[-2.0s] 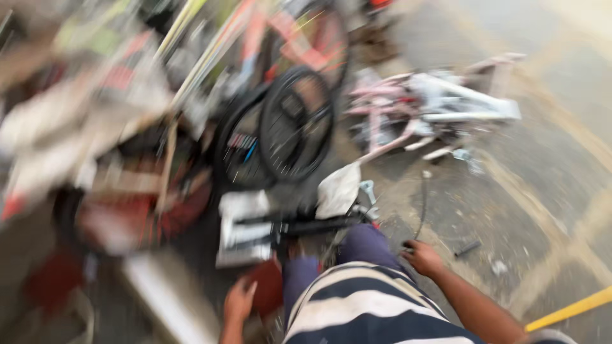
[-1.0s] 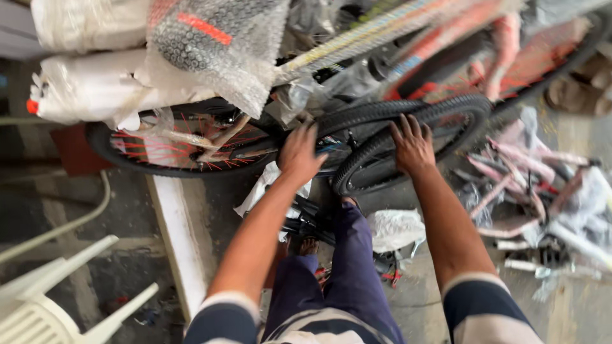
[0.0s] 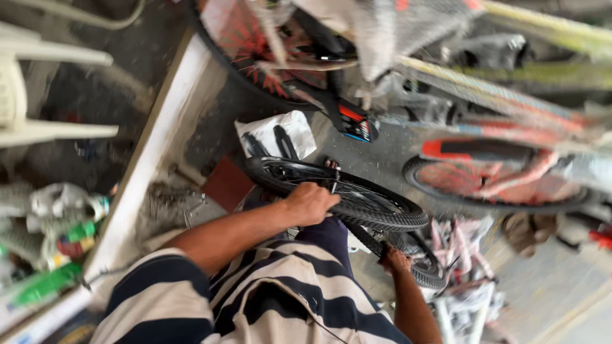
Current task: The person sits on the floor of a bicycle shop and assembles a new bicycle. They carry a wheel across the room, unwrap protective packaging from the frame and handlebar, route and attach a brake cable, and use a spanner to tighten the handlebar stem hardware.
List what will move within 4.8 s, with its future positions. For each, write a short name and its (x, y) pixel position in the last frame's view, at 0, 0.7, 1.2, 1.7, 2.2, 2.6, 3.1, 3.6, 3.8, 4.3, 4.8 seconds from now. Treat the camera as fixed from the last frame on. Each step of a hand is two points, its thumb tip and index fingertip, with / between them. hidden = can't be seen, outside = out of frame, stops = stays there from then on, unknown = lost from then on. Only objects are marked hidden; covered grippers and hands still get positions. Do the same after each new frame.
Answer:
black bicycle wheel: (400, 252) (365, 206) (279, 151) (188, 164) (141, 229) (56, 329) outside outside stops
black bicycle wheel: (335, 191) (222, 224) (193, 293) (213, 339) outside outside outside outside outside outside hidden
left hand: (330, 212)/(330, 205) (210, 267)/(201, 258) (183, 320)/(184, 319) outside outside outside outside outside outside outside (97, 319)/(92, 307)
right hand: (375, 258)/(378, 237) (360, 240)/(377, 207) (296, 195)/(302, 166) (189, 187)/(187, 164) (93, 265)/(94, 248) outside outside outside outside outside outside

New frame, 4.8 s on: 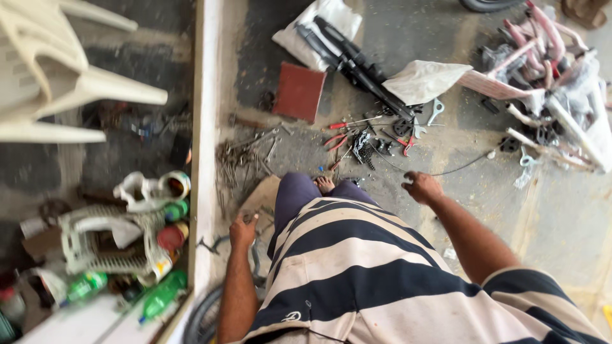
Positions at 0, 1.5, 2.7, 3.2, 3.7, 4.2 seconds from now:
orange bicycle in wrapping: (490, 5) (490, 5) outside outside outside outside
left hand: (261, 208)/(246, 207) outside outside outside outside outside
right hand: (397, 183)/(401, 173) (468, 38)/(476, 41) outside outside outside outside

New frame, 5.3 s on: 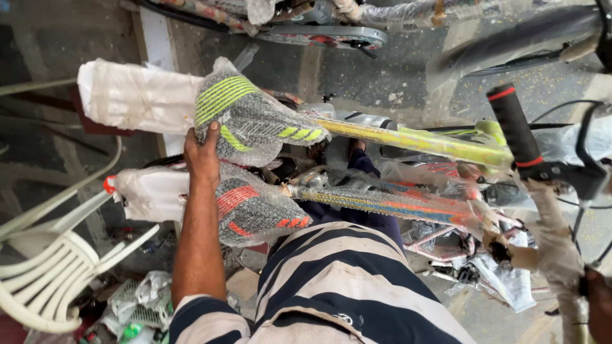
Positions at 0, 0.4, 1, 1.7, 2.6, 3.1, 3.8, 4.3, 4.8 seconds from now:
lime green bicycle in wrapping: (344, 132) (359, 122) (355, 193) (412, 270) outside stops
left hand: (215, 124)/(211, 124) (197, 103)/(192, 94) (202, 89)/(181, 78) (317, 157)/(302, 130) (390, 277)/(405, 277) (386, 281)/(398, 282) (346, 292)/(360, 290) outside (246, 337)/(249, 328)
right hand: (552, 271)/(576, 262) (574, 252)/(606, 244) (533, 276)/(579, 275) (362, 306)/(371, 303) (282, 313)/(280, 311) (237, 270)/(234, 266) (224, 302)/(225, 298) outside/(240, 338) outside

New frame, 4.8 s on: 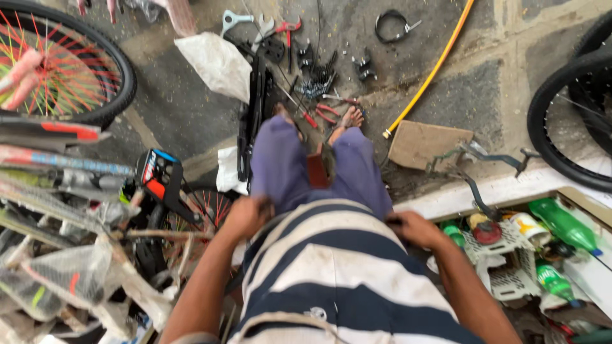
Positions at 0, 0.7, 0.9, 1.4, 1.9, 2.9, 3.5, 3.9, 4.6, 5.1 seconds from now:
black brake cable: (391, 26) (391, 26) (391, 26) (374, 45) (356, 49) (329, 67) (340, 86) (340, 68) (340, 68) (331, 68)
black brake cable: (391, 26) (391, 26) (391, 26) (374, 45) (356, 49) (329, 67) (340, 86) (340, 68) (340, 68) (331, 68)
left hand: (271, 210)/(270, 204) (293, 95)/(288, 80) (291, 78)/(285, 62) (302, 73)/(297, 58) (317, 53)/(318, 44) (320, 66)/(323, 65) (328, 75)/(333, 71) (323, 70)/(326, 57) (320, 64)/(326, 55) (321, 65)/(320, 51)
right hand: (388, 229)/(382, 224) (357, 55)/(375, 42) (367, 38)/(383, 39) (367, 61)/(372, 49) (373, 61)/(373, 53) (336, 93)/(334, 85) (331, 102)/(332, 85) (356, 78)/(352, 71) (345, 78)/(343, 76) (345, 85)/(338, 79)

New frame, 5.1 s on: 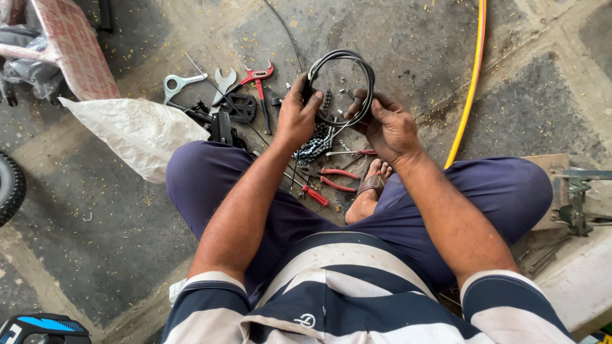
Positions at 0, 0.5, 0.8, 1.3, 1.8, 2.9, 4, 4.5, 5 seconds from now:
black brake cable: (340, 88) (328, 85) (345, 102) (331, 98) (338, 111) (332, 90) (342, 78) (357, 104) (368, 87)
black brake cable: (340, 88) (328, 86) (345, 102) (331, 98) (336, 118) (320, 104) (307, 76) (305, 78) (213, 66)
left hand: (322, 93)/(314, 77) (299, 87)/(294, 69) (325, 104)/(322, 90) (305, 88)/(299, 81) (324, 91)/(320, 86) (298, 77)/(300, 69) (311, 79)/(312, 78) (274, 65)/(289, 80) (165, 64)/(191, 68)
right hand: (375, 102)/(360, 95) (378, 108)/(379, 104) (356, 113)/(363, 87) (347, 110)/(350, 108) (350, 102)/(345, 95) (353, 120)/(349, 116) (372, 98)/(376, 78) (366, 103)/(357, 101) (387, 95)/(382, 87)

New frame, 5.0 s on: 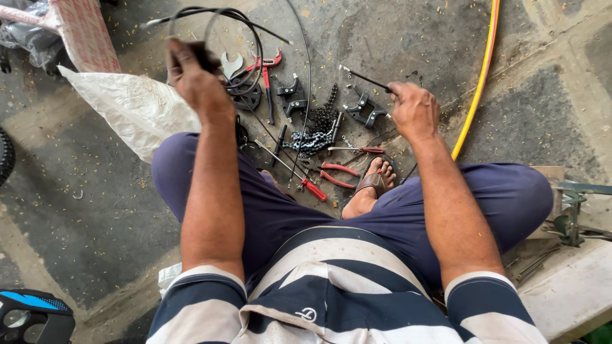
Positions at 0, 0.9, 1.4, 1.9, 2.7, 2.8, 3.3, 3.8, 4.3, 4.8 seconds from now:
black brake cable: (375, 84) (288, 32) (337, 81) (336, 71) (318, 65) (327, 50) (326, 59) outside outside outside
left hand: (172, 41)/(198, 48) (243, 38)/(265, 54) (317, 79)/(309, 72) (316, 84)/(309, 72) (293, 66)/(294, 57) (287, 46)/(280, 54) (248, 24)/(224, 21) outside (208, 148)/(181, 137) (226, 175)/(177, 154)
right hand: (394, 94)/(389, 85) (304, 58)/(309, 27) (343, 87)/(340, 74) (350, 81)/(349, 71) (343, 68)/(351, 75) (365, 49)/(361, 67) (393, 43)/(381, 46) (343, 56)/(336, 51) (307, 164)/(295, 135) (322, 158)/(320, 145)

